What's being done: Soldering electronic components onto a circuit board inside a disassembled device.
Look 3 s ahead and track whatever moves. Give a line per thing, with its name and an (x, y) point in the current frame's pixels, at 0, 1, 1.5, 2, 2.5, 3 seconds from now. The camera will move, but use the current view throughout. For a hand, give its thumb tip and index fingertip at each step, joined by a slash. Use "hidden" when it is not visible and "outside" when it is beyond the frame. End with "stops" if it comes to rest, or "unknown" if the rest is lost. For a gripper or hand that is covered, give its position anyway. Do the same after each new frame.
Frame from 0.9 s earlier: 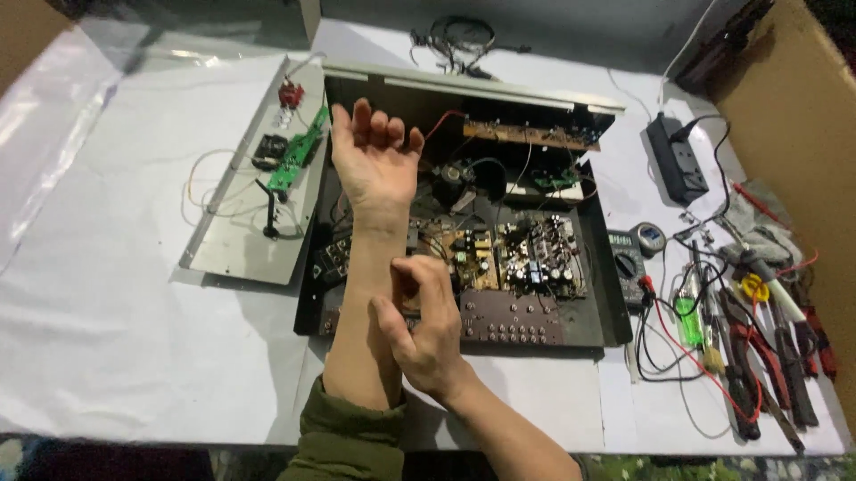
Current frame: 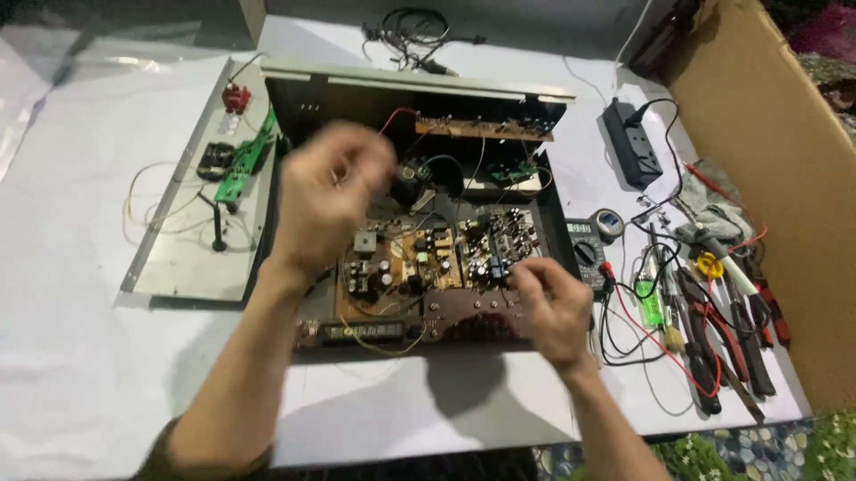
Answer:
left hand: (367, 170)/(380, 162) (378, 252)/(378, 239) (366, 246)/(371, 234) stops
right hand: (515, 273)/(505, 278) (519, 205)/(522, 202) (631, 219)/(631, 228) (696, 227)/(690, 230) (673, 273)/(665, 280) (652, 260)/(653, 264)

